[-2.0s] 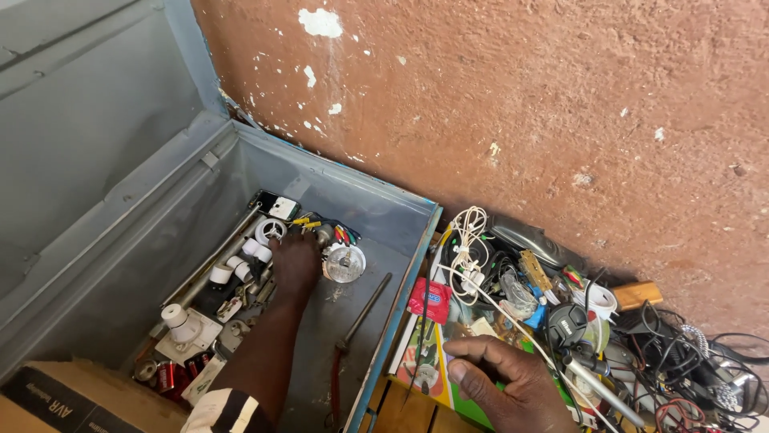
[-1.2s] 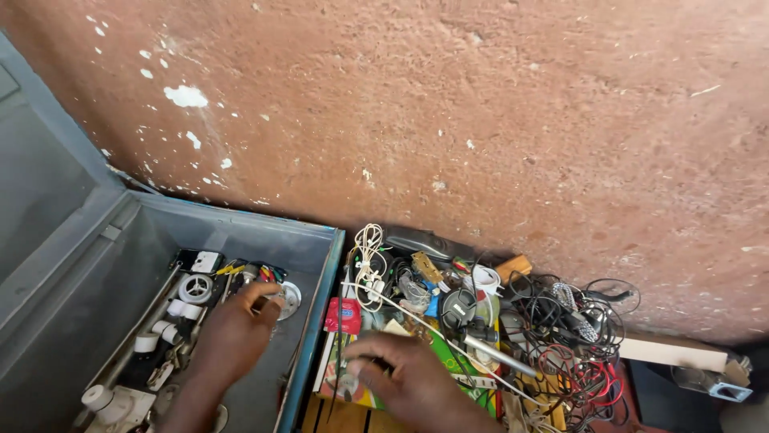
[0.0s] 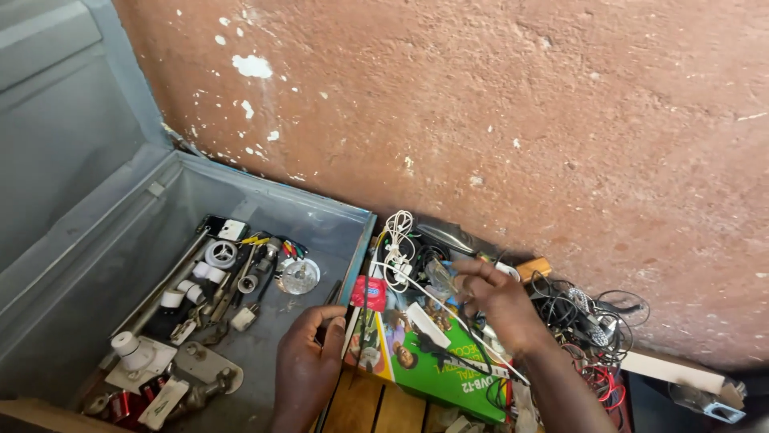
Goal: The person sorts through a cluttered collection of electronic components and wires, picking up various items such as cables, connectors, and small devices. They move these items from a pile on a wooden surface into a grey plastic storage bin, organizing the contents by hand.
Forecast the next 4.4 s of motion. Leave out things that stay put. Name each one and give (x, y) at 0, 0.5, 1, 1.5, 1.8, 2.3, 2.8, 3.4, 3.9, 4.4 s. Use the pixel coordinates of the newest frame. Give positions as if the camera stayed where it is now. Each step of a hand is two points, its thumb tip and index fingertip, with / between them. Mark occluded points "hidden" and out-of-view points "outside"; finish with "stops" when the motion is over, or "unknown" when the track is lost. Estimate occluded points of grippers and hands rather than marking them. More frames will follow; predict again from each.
small brass-coloured metal plate: (442, 279) (384, 328) (305, 302) (212, 300) (213, 317) (212, 325) stops
clear plastic bag with blue part: (428, 284) (428, 284) (428, 284) (428, 284) (428, 284) (428, 284) (443, 268) (474, 256) (419, 251) (424, 253)
left hand: (339, 317)/(343, 309) (376, 338)/(377, 312) (294, 303)/(306, 291) (209, 307)/(211, 307) (224, 330)/(208, 318) (217, 316)/(209, 299) (332, 314)/(333, 298) (339, 328)/(345, 313) (347, 333)/(355, 319) (351, 334)/(356, 316)
right hand: (458, 281)/(452, 267) (406, 326)/(397, 317) (386, 344)/(378, 336) (373, 355)/(365, 348) (370, 351)/(364, 345) (480, 272)/(472, 267) (444, 278)/(439, 261) (490, 250)/(488, 244) (400, 271)/(420, 242) (422, 267)/(426, 242)

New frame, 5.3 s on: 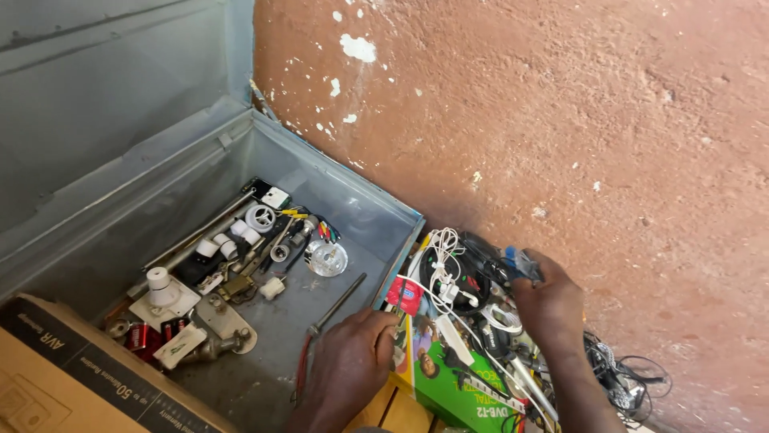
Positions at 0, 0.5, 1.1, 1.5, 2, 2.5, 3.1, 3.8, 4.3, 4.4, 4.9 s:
clear plastic bag with blue part: (520, 263) (477, 278) (322, 249) (365, 261) stops
bundle of white earphones: (445, 265) (445, 265) (445, 265) (445, 265) (445, 265) (448, 245) (358, 204) (361, 268) stops
black disc with green dots: (454, 277) (454, 277) (454, 277) (454, 277) (454, 277) (454, 277) (454, 277) (454, 277) (454, 277) (457, 270) (487, 317)
left hand: (393, 334)/(399, 315) (399, 323)/(402, 288) (308, 250)/(302, 242) (353, 253)/(344, 245) (380, 280)/(384, 266) (425, 281)/(417, 262) (348, 222)/(342, 229) (371, 245)/(374, 241) (377, 297)/(374, 282) stops
right hand: (523, 281)/(525, 255) (482, 306)/(484, 273) (406, 350)/(407, 308) (463, 327)/(454, 318) (442, 289)/(469, 271) (461, 286)/(466, 271) (522, 303)/(526, 292) (477, 298)/(467, 282) (462, 273)/(465, 272) (456, 272)/(462, 272) (503, 315)/(492, 304)

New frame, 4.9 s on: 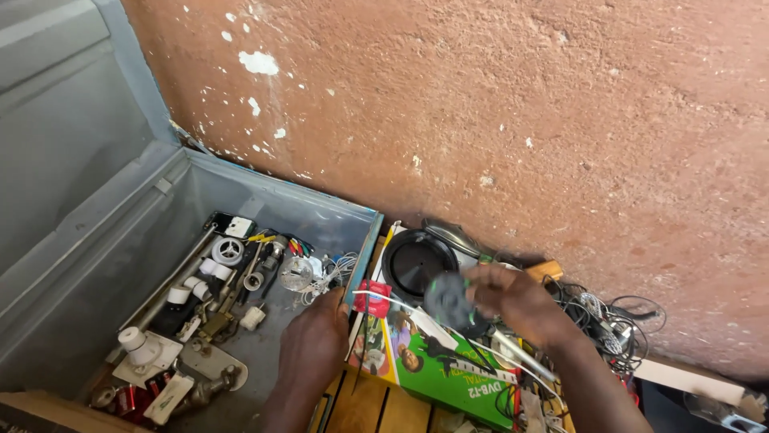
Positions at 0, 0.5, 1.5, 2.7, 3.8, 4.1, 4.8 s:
black disc with green dots: (452, 301) (437, 349) (438, 354) (487, 397) hidden hidden (694, 406)
round black plastic dish: (419, 265) (420, 266) (588, 308) hidden hidden hidden (697, 409)
left hand: (343, 308)/(341, 289) (343, 310)/(342, 289) (419, 349)/(420, 325) (489, 412)/(505, 378) (435, 351)/(439, 348) (431, 352)/(437, 348) (350, 354)/(364, 323)
right hand: (470, 294)/(459, 285) (435, 308)/(432, 291) (602, 352)/(587, 303) unknown

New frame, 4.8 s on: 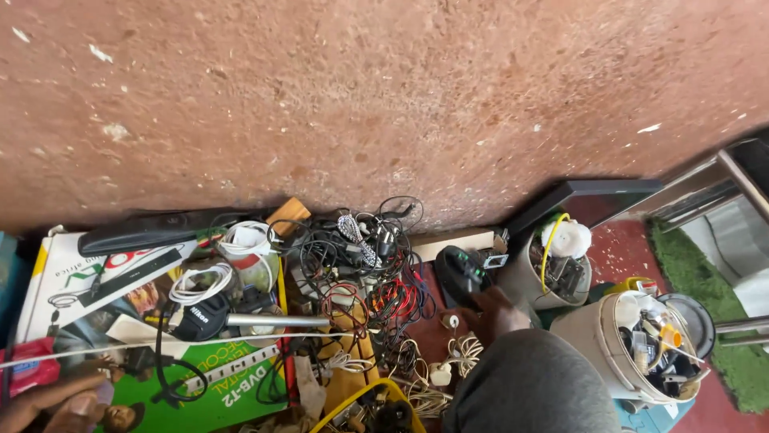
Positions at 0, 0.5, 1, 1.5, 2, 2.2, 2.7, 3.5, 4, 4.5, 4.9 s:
round black plastic dish: (464, 278) (459, 287) (421, 312) stops
coiled white USB cable: (201, 283) (201, 283) (201, 283) (201, 283) (201, 283) (193, 273) (165, 273) (75, 369) (7, 379) (15, 377) (53, 380)
bundled flat white cable: (246, 241) (246, 241) (246, 241) (246, 241) (246, 241) (246, 241) hidden hidden (246, 238) (238, 238) (168, 234)
left hand: (99, 423)/(109, 372) (92, 392)/(106, 373) (92, 403)/(108, 379) (89, 409)/(107, 390) (88, 408)/(105, 391) (94, 405)/(112, 377) (79, 399)/(99, 365) (36, 400)/(71, 354) outside outside outside/(2, 343)
right hand: (461, 310)/(471, 299) (447, 320)/(457, 311) (372, 229)/(368, 216) (199, 315)/(248, 296) (192, 303)/(231, 291) (224, 293)/(208, 278) (170, 260)/(178, 282) (148, 253)/(139, 265) (242, 267)/(253, 229) (240, 246)/(244, 232) (175, 256)/(175, 237)

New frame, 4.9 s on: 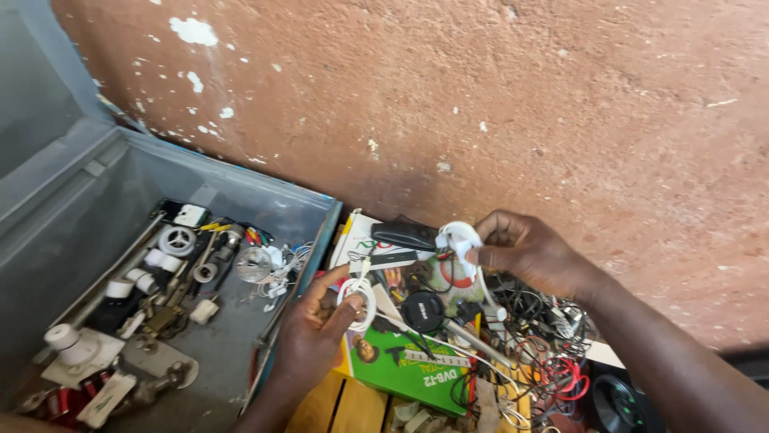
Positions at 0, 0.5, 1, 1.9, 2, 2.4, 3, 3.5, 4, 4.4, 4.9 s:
coiled white USB cable: (357, 303) (339, 284) (228, 237) (269, 247) (275, 239) (265, 242) stops
bundled flat white cable: (460, 242) (346, 272) (234, 238) (277, 244) (283, 237) (275, 240) stops
black remote control: (410, 236) (410, 236) (410, 236) (410, 236) (410, 236) (409, 234) (333, 232) (257, 299) (294, 302) hidden hidden
small red square packet: (329, 285) (329, 285) (329, 285) (329, 285) (329, 285) (329, 285) (329, 285) (329, 285) (329, 285) (329, 285) (344, 293)
left hand: (357, 297)/(354, 268) (325, 285)/(336, 260) (211, 232)/(217, 233) (303, 281)/(290, 247) (292, 274)/(282, 244) (253, 322)/(259, 309) (289, 313)/(284, 244) (256, 342)/(238, 330) (290, 321)/(283, 321) (268, 280)/(276, 268) (333, 287)/(343, 279)
right hand: (470, 259)/(473, 246) (336, 297)/(341, 277) (354, 311)/(346, 291) (485, 267)/(475, 263) (478, 248)/(474, 245) (410, 255)/(397, 217) (329, 269)/(330, 235) (403, 308)/(391, 277) (460, 295)/(446, 289) (472, 281)/(459, 276) (471, 293)/(459, 284)

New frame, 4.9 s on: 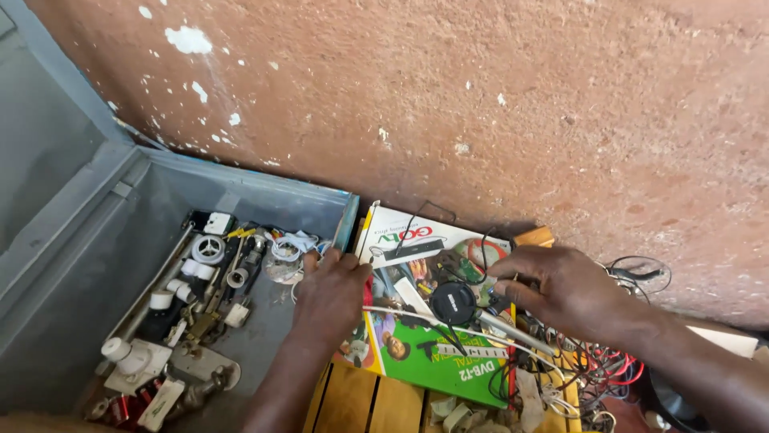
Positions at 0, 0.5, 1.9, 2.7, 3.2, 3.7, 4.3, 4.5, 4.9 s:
small red square packet: (365, 292) (362, 270) (276, 304) stops
black Nikon lens cap: (453, 302) (453, 302) (449, 296) (229, 260) (255, 283) (268, 291) (291, 293) stops
left hand: (353, 286)/(364, 278) (346, 264)/(346, 270) (336, 298)/(341, 284) (232, 272)/(228, 271) (257, 286)/(256, 294) (247, 283)/(253, 276) (415, 269)/(428, 261) (407, 273)/(415, 269) (402, 269)/(406, 268)
right hand: (497, 285)/(483, 277) (498, 282)/(485, 273) (457, 307)/(474, 295) (505, 319)/(491, 295) (522, 338)/(501, 321) (616, 233)/(601, 223) (562, 256)/(545, 247) (585, 248)/(572, 239) (635, 257)/(627, 260)

